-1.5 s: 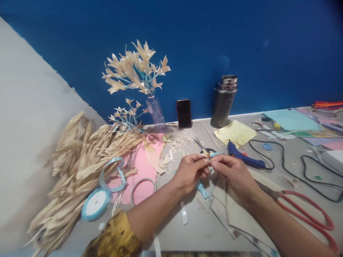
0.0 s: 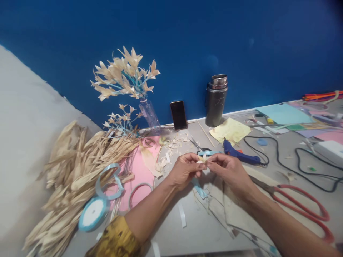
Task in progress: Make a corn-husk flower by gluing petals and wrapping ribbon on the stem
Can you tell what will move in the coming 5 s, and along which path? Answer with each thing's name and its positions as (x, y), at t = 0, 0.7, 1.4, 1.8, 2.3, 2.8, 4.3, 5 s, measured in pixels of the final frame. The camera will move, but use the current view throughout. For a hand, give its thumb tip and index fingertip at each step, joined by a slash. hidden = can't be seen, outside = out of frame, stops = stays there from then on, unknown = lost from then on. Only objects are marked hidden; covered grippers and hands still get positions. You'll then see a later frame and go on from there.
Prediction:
small corn-husk flower: (203, 161) (206, 160) (207, 159) (205, 174) (206, 185) (207, 176) (207, 163) (210, 158)
left hand: (207, 166)/(200, 164) (209, 165)/(204, 164) (208, 165)/(204, 165) (202, 180)/(204, 179) (210, 194)/(216, 176) (210, 188)/(205, 178) (212, 170)/(201, 168) (214, 167)/(204, 168)
right hand: (205, 164)/(207, 166) (210, 164)/(210, 166) (209, 163)/(209, 165) (202, 179)/(202, 164) (204, 188)/(198, 156) (204, 182)/(199, 157) (207, 167)/(211, 168) (211, 157)/(215, 169)

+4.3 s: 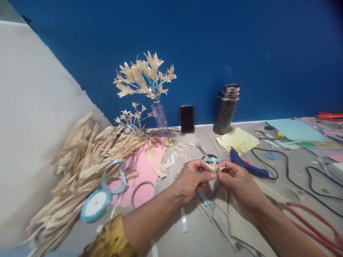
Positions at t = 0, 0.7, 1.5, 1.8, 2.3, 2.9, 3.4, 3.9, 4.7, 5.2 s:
left hand: (221, 175)/(209, 173) (224, 172)/(212, 173) (219, 167)/(212, 170) (217, 168)/(209, 168) (215, 168)/(209, 168) (216, 171)/(212, 172) (220, 171)/(210, 171) (216, 168)/(206, 169) (215, 169)/(207, 169) (219, 173)/(213, 172)
right hand: (216, 172)/(219, 174) (221, 163)/(223, 175) (218, 172)/(221, 186) (220, 171)/(223, 185) (217, 165)/(220, 174) (217, 167)/(219, 175) (218, 170)/(218, 178) (215, 168)/(218, 183) (215, 169)/(216, 171) (218, 168)/(221, 173)

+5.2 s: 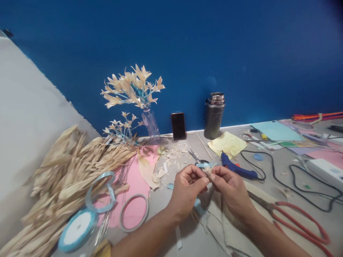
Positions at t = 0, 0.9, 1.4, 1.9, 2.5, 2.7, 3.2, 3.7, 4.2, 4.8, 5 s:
small corn-husk flower: (208, 173) (211, 166) (203, 162) (204, 169) (207, 172) (206, 173) (207, 172) (209, 178) (211, 179) (214, 173) (200, 167)
left hand: (210, 179)/(204, 179) (209, 184)/(215, 176) (205, 175)/(203, 168) (204, 173)/(199, 173) (209, 178)/(204, 177) (208, 175)/(203, 176) (206, 174)/(203, 176) (206, 180)/(211, 184) (209, 180)/(208, 181) (204, 174)/(203, 179) (202, 169)/(199, 176)
right hand: (208, 174)/(212, 179) (216, 173)/(214, 176) (211, 179)/(201, 169) (206, 173)/(207, 176) (209, 171)/(210, 171) (206, 174)/(208, 175) (207, 173)/(208, 176) (208, 174)/(210, 174) (210, 171)/(214, 177) (218, 163)/(215, 171) (215, 164)/(212, 174)

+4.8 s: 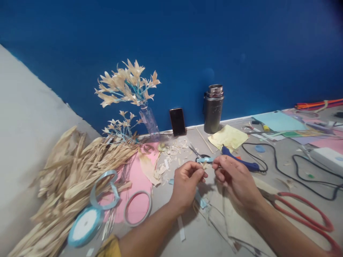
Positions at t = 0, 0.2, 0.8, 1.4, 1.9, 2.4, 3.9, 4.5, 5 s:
small corn-husk flower: (214, 167) (199, 162) (204, 166) (205, 170) (209, 169) (206, 174) (205, 173) stops
left hand: (204, 169)/(203, 173) (201, 164)/(198, 171) (208, 172)/(203, 174) (207, 172)/(206, 172) (196, 163)/(199, 170) (207, 172)/(205, 177) (202, 178)/(204, 166) (202, 174)/(207, 177) (204, 177)/(205, 179)
right hand: (217, 157)/(215, 165) (214, 158)/(212, 169) (206, 171)/(207, 173) (207, 167)/(209, 175) (209, 168)/(210, 174) (207, 168)/(211, 176) (204, 172)/(210, 179) (203, 174)/(211, 183) (203, 172)/(210, 178)

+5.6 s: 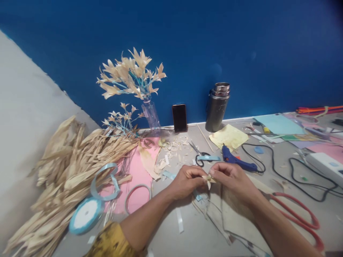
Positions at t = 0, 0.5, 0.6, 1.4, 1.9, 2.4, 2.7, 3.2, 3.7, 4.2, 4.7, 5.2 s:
small corn-husk flower: (208, 179) (209, 182) (209, 182) (209, 180) (209, 183) (209, 175) (208, 174) (211, 169) (206, 173) (209, 168) (205, 170) (207, 172)
left hand: (210, 182)/(210, 187) (213, 183)/(211, 187) (213, 183)/(210, 188) (212, 182)/(212, 190) (213, 185)/(210, 192) (208, 179)/(211, 179) (208, 178)/(212, 182) (204, 170)/(206, 167) (206, 175)/(208, 177) (206, 176)/(208, 166) (207, 174)/(203, 177) (212, 184)/(208, 177)
right hand: (208, 171)/(214, 181) (208, 173)/(212, 184) (208, 174)/(211, 185) (209, 175)/(212, 182) (211, 180)/(208, 182) (214, 165)/(211, 172) (211, 173)/(215, 180) (212, 170)/(217, 178) (209, 172)/(214, 180) (210, 169)/(217, 179) (207, 171)/(212, 180) (209, 168)/(213, 176)

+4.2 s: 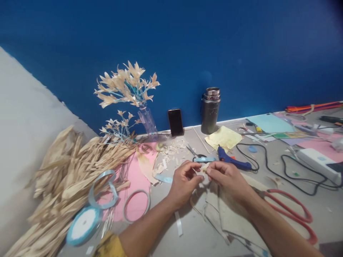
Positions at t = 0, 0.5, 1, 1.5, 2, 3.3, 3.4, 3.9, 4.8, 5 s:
small corn-husk flower: (204, 169) (201, 172) (202, 173) (204, 171) (202, 173) (164, 159) (165, 160) (153, 150) (153, 184) (161, 197)
short light-blue ribbon strip: (204, 159) (204, 159) (204, 159) (204, 159) (204, 159) (204, 159) (204, 159) (198, 162) (187, 167) (186, 166)
left hand: (202, 177)/(203, 168) (203, 175)/(199, 179) (207, 185)/(204, 178) (202, 176)/(203, 172) (200, 180)/(202, 176) (172, 162)/(166, 163) (173, 163)/(165, 163) (160, 153)/(155, 155) (153, 190)/(152, 192) (162, 203)/(160, 204)
right hand: (205, 169)/(212, 179) (201, 172)/(207, 181) (204, 169)/(209, 177) (206, 168)/(211, 174) (203, 169)/(209, 178) (202, 148)/(204, 154) (201, 149)/(203, 154) (196, 157)/(197, 162) (194, 164)/(194, 168) (190, 168)/(190, 171)

